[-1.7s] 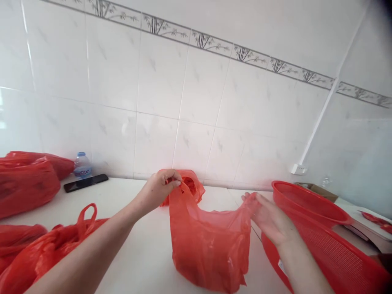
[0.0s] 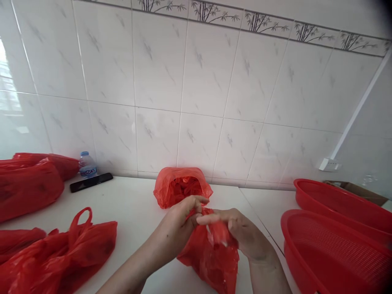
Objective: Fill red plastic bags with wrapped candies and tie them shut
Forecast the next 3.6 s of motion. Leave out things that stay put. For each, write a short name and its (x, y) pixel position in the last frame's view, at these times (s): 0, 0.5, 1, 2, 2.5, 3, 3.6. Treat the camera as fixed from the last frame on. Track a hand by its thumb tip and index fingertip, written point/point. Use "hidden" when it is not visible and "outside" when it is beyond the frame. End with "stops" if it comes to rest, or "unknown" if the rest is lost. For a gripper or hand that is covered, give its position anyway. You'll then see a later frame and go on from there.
red plastic bag of wrapped candies: (209, 254) (205, 257) (213, 252) (194, 273) (109, 215) (28, 269) (45, 253)
left hand: (196, 215)/(198, 222) (199, 217)/(197, 225) (199, 240)/(204, 257) outside/(197, 263) (90, 220)/(98, 212) (69, 226)/(67, 213) (180, 215)/(178, 204)
right hand: (223, 213)/(200, 222) (212, 216)/(200, 206) (219, 201)/(211, 195) (188, 265)/(191, 275) (199, 256)/(196, 252) (197, 259)/(194, 260) (208, 253)/(202, 250)

